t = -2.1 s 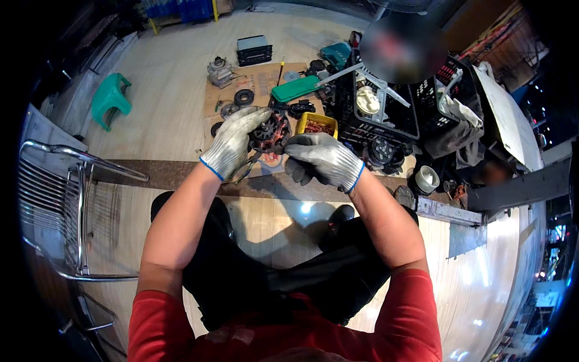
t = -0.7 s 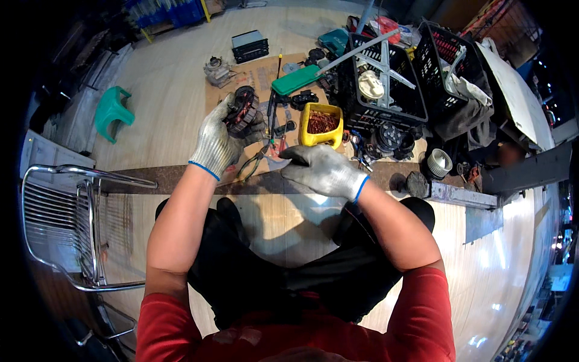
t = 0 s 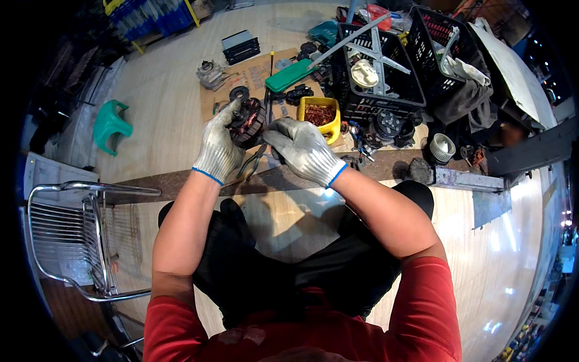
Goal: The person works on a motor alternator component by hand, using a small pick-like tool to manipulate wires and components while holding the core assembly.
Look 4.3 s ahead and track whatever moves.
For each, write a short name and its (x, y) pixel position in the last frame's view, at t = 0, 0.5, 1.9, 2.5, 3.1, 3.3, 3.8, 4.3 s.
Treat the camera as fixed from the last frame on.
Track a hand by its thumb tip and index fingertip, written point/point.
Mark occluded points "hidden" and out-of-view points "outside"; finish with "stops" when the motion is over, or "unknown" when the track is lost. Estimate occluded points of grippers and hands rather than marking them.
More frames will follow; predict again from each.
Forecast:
copper-wound motor core: (247, 122) (250, 106) (267, 131) (262, 137) (251, 119) (252, 120) (264, 124) (250, 125)
small pick tool: (268, 138) (377, 224) hidden (281, 146) (294, 170) (296, 167) (281, 151) hidden
left hand: (231, 102)/(246, 102) (230, 86)/(249, 86) (255, 106)/(268, 112) (250, 124)/(256, 111) (231, 99)/(247, 101) (233, 101)/(249, 102) (253, 104)/(266, 107) (240, 106)/(256, 104)
right hand: (268, 138)/(268, 138) (379, 234)/(381, 226) (412, 161)/(413, 140) (288, 146)/(289, 145) (296, 167)/(305, 166) (290, 180)/(294, 159) (278, 142)/(271, 148) (271, 139)/(275, 146)

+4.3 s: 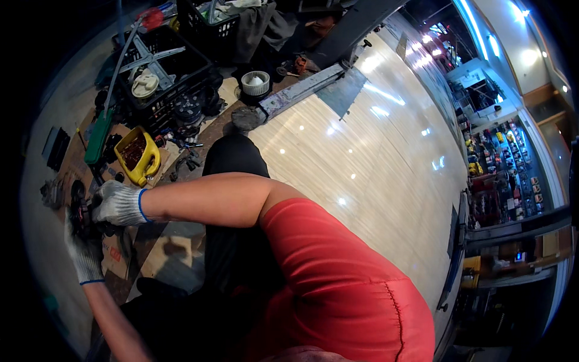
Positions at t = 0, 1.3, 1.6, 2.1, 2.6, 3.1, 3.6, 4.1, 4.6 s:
copper-wound motor core: (86, 217) (60, 234) (58, 232) (90, 210) (89, 221) (70, 218) (84, 196) (91, 200) (77, 204)
small pick tool: hidden (113, 211) (170, 199) (109, 206) (105, 191) (108, 200) (111, 208) (118, 233) (118, 210)
left hand: (69, 210)/(78, 196) (48, 230)/(54, 217) (48, 227)/(51, 213) (71, 199)/(83, 187) (71, 210)/(81, 200) (53, 214)/(64, 202) (67, 190)/(76, 179) (71, 193)/(84, 185) (61, 200)/(74, 186)
right hand: (93, 219)/(101, 220) (129, 213)/(124, 205) (187, 204)/(184, 198) (117, 224)/(129, 212) (106, 208)/(110, 198) (134, 220)/(135, 211) (114, 219)/(109, 218) (110, 229)/(107, 231) (124, 233)/(127, 237)

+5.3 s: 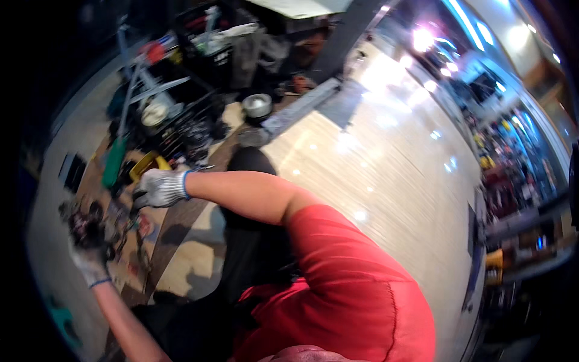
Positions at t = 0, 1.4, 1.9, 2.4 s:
copper-wound motor core: (86, 228) (118, 206) (116, 219) (74, 241)
left hand: (74, 230)/(75, 209) (102, 195)/(110, 191) (106, 203)/(116, 195) (57, 228)/(66, 221)
right hand: (146, 199)/(151, 199) (116, 214)/(113, 187) (133, 222)/(130, 208) (145, 214)/(144, 194)

